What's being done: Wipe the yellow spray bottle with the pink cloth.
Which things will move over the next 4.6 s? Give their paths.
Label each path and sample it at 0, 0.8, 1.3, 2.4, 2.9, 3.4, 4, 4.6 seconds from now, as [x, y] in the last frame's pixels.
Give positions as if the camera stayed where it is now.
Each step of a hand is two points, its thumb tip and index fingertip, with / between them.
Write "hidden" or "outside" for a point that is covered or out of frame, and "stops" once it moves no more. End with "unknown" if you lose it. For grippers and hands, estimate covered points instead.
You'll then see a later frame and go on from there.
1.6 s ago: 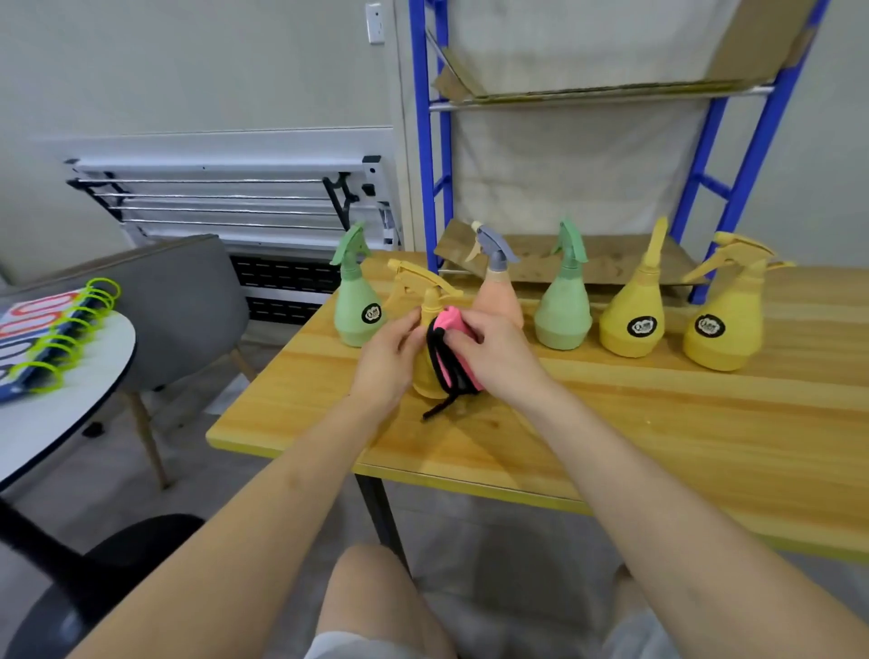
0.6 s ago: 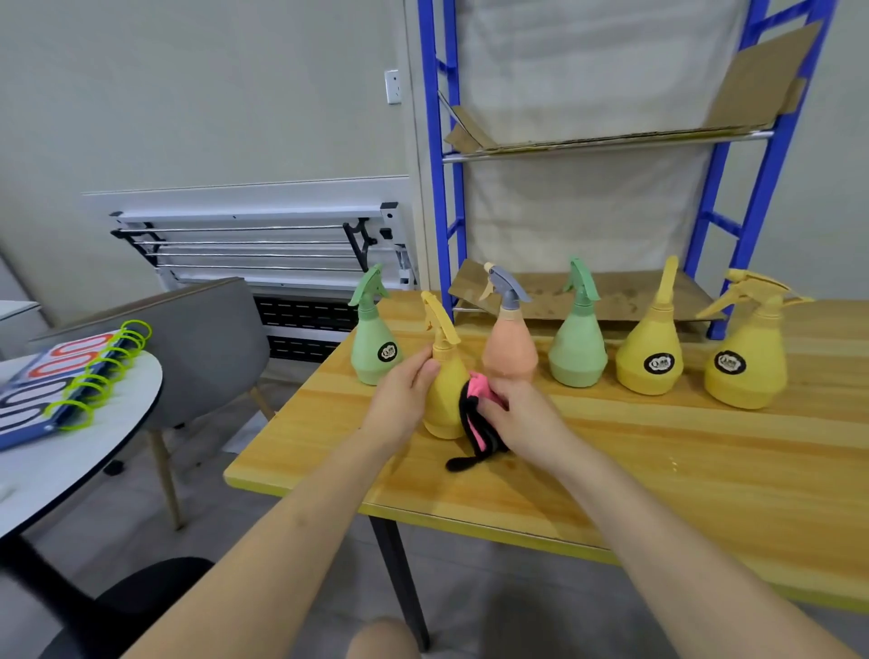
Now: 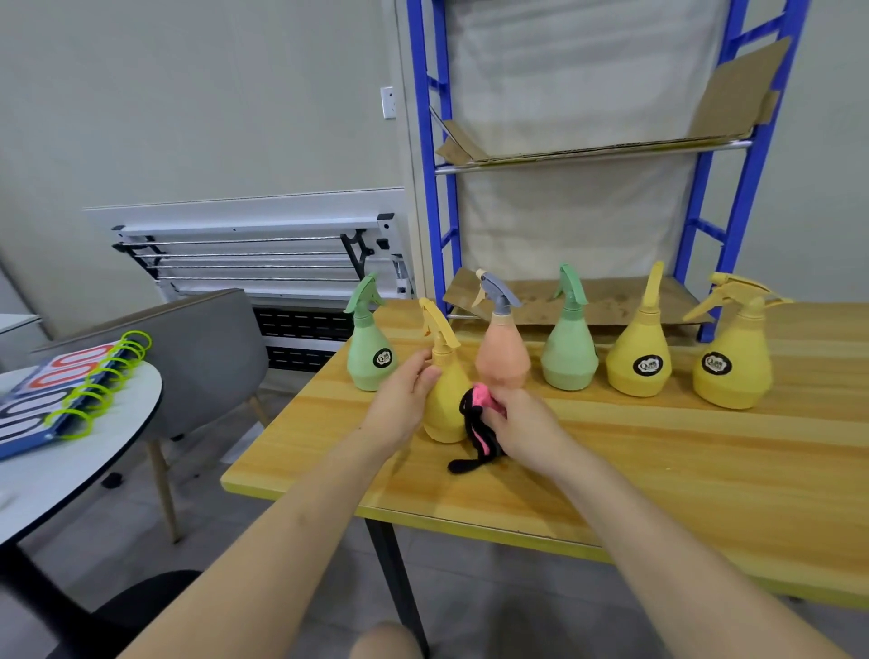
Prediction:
yellow spray bottle: [447, 387] [442, 318] [449, 328] [484, 324] [456, 330] [453, 349] [438, 352] [446, 344]
pink cloth with black trim: [479, 420] [495, 365] [497, 365] [509, 385] [493, 385] [493, 392] [519, 385] [542, 362]
left hand: [435, 363]/[442, 352] [408, 282]/[432, 284] [428, 288]/[443, 289] [475, 291]/[483, 281] [445, 285]/[460, 293] [458, 295]/[445, 303] [439, 320]/[433, 327] [438, 298]/[420, 286]
right hand: [478, 404]/[475, 414] [506, 326]/[490, 304] [490, 359]/[501, 306] [513, 356]/[518, 325] [479, 382]/[506, 323] [487, 378]/[497, 338] [514, 365]/[512, 336] [540, 342]/[534, 316]

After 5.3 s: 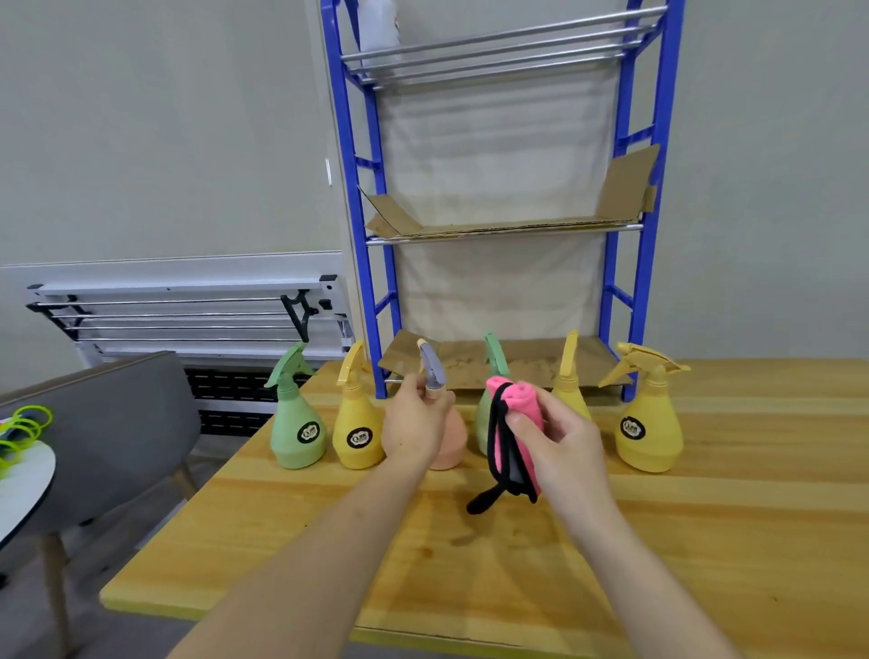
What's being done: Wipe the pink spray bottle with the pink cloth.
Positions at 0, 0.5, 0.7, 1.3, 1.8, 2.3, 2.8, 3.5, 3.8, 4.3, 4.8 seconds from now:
pink spray bottle with gray head: [444, 421] [393, 477] [384, 486] [380, 486] [379, 489] [378, 491] [396, 488] [383, 503] [390, 513] [409, 506] [413, 504]
pink cloth with black trim: [512, 435] [489, 409] [470, 384] [413, 403] [416, 403] [426, 402] [440, 397] [488, 405] [487, 399] [478, 399] [457, 382]
left hand: [450, 389]/[433, 381] [409, 434]/[410, 418] [413, 434]/[405, 417] [413, 436]/[407, 425] [415, 439]/[410, 429] [419, 441]/[407, 425] [421, 441]/[423, 424] [417, 438]/[403, 422] [415, 439]/[412, 428] [426, 451]/[411, 424] [436, 453]/[399, 421]
right hand: [514, 414]/[502, 382] [488, 400]/[476, 361] [465, 375]/[448, 338] [405, 411]/[402, 406] [396, 422]/[411, 401] [411, 417]/[406, 396] [435, 405]/[415, 403] [473, 405]/[466, 378] [477, 389]/[467, 367] [484, 389]/[463, 369] [453, 376]/[441, 351]

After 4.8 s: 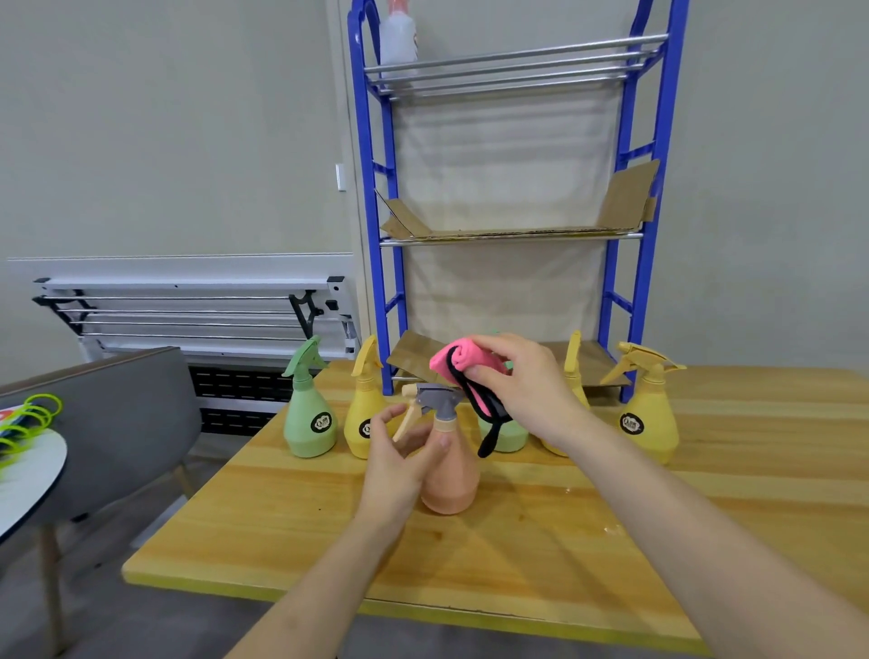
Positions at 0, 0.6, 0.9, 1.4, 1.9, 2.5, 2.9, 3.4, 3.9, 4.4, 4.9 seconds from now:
pink spray bottle with gray head: [449, 459] [453, 465] [453, 466] [454, 466] [455, 461] [447, 455] [436, 458] [440, 456] [435, 458] stops
pink cloth with black trim: [471, 372] [451, 401] [446, 401] [455, 404] [504, 428] [499, 455] [455, 445] [466, 480] [458, 464] [452, 458] [461, 466]
left hand: [449, 440]/[413, 410] [459, 437]/[419, 391] [457, 438]/[418, 390] [458, 441]/[412, 389] [464, 445]/[398, 388] [445, 393]/[457, 380] [456, 393]/[458, 389] [447, 392]/[455, 393] [450, 396]/[456, 396] [447, 397]/[459, 395] [437, 401]/[423, 374]
right hand: [468, 367]/[456, 343] [440, 402]/[425, 379] [420, 406]/[428, 386] [437, 410]/[432, 383] [502, 417]/[488, 396] [497, 448]/[495, 425] [451, 426]/[447, 416] [453, 478]/[462, 461] [446, 452]/[447, 435] [442, 428]/[440, 425] [456, 441]/[449, 413]

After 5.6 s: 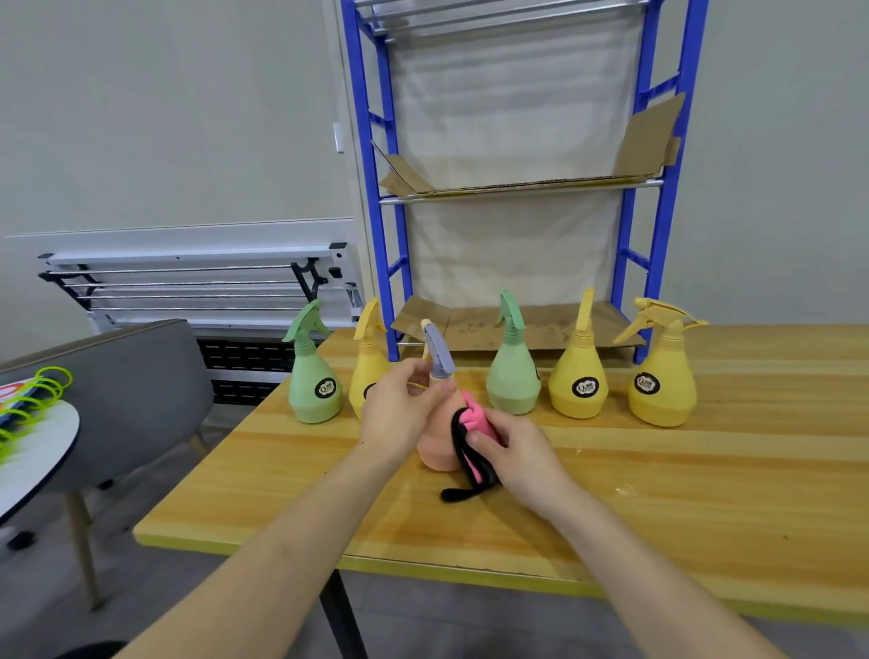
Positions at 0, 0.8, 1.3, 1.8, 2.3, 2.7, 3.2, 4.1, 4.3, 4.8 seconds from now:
pink cloth with black trim: [474, 439] [467, 440] [469, 452] [458, 433] [465, 434] [476, 458] [477, 461] [463, 437] [461, 441] [492, 451]
left hand: [455, 377]/[442, 368] [434, 380]/[435, 368] [417, 385]/[428, 382] [438, 391]/[437, 379] [443, 386]/[442, 397] [427, 389]/[433, 374] [422, 391]/[434, 381] [416, 403]/[429, 397] [419, 404]/[431, 393] [445, 377]/[440, 392]
right hand: [470, 435]/[461, 432] [462, 422]/[453, 425] [465, 439]/[457, 440] [454, 417]/[438, 393] [462, 412]/[451, 419] [468, 442]/[468, 452] [470, 449]/[472, 461] [453, 415]/[451, 424] [451, 425]/[442, 419] [489, 430]/[470, 423]

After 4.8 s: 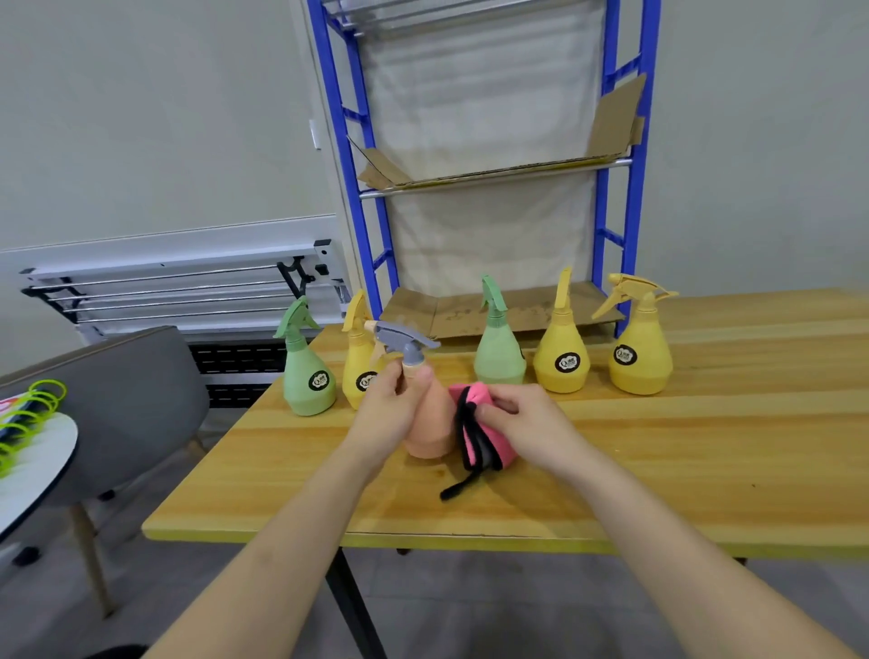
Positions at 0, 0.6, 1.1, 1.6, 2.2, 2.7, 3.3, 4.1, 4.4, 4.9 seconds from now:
pink spray bottle with gray head: [426, 404] [422, 357] [417, 353] [430, 350] [425, 342] [438, 335] [429, 320] [452, 330] [452, 363] [463, 388]
pink cloth with black trim: [481, 427] [463, 386] [459, 378] [477, 397] [470, 374] [483, 363] [479, 362] [501, 382] [509, 393] [498, 394]
left hand: [432, 360]/[428, 375] [399, 311]/[413, 322] [392, 303]/[416, 314] [401, 300]/[418, 308] [411, 292]/[411, 298] [408, 296]/[434, 293] [461, 333]/[433, 286] [471, 359]/[431, 293] [474, 400]/[430, 333] [476, 420]/[457, 372]
right hand: [477, 408]/[459, 402] [461, 380]/[464, 330] [458, 371]/[455, 327] [487, 344]/[459, 343] [470, 348]/[458, 320] [483, 342]/[479, 310] [476, 345]/[480, 300] [515, 332]/[493, 321] [509, 358]/[516, 342] [493, 380]/[488, 365]

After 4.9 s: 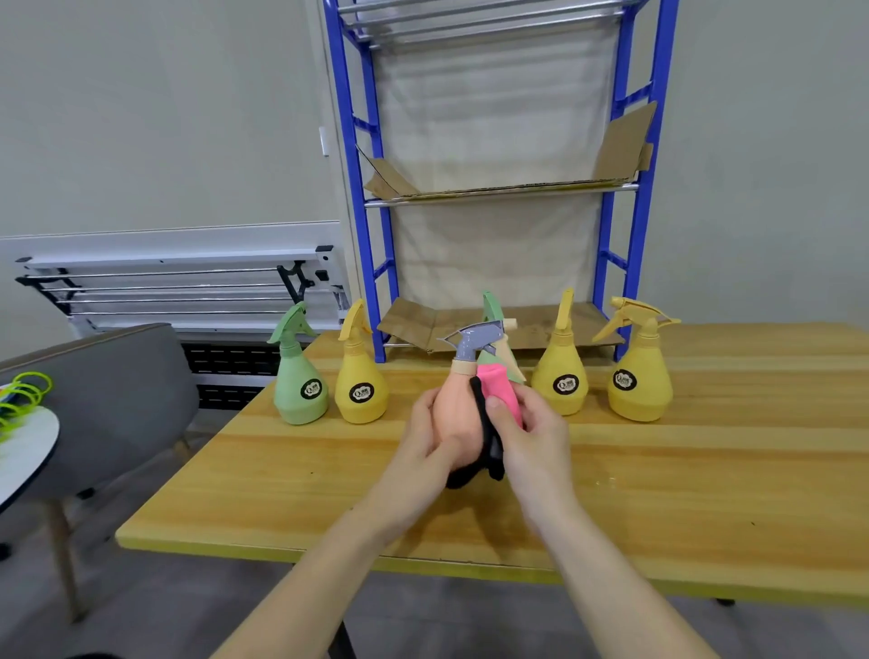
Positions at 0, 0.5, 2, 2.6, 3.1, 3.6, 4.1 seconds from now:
pink spray bottle with gray head: [459, 406] [456, 395] [456, 376] [447, 357] [458, 361] [452, 346] [472, 357]
pink cloth with black trim: [494, 414] [499, 397] [480, 359] [499, 391] [499, 386] [497, 377] [516, 349]
left hand: [470, 440]/[453, 389] [482, 447]/[451, 380] [500, 426]/[444, 366] [478, 397]/[433, 343] [454, 368]/[443, 348] [406, 360]/[427, 347] [476, 389]/[452, 341]
right hand: [490, 400]/[485, 384] [500, 373]/[492, 360] [489, 369]/[480, 327] [501, 365]/[485, 336] [505, 363]/[491, 335] [500, 365]/[496, 329] [522, 327]/[501, 303]

